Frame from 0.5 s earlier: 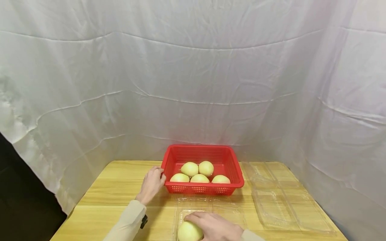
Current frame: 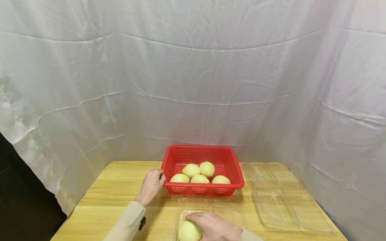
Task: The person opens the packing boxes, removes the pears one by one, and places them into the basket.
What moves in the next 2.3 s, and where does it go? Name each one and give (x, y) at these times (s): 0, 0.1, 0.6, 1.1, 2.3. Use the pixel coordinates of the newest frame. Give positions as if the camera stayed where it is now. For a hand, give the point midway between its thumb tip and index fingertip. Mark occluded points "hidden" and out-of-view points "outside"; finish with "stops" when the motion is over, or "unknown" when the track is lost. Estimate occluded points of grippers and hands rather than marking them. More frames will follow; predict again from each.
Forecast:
pale yellow pear: (190, 232) (190, 231) (193, 224) (200, 204) (220, 162)
right hand: (188, 233) (188, 233) (192, 223) (200, 205) (217, 160)

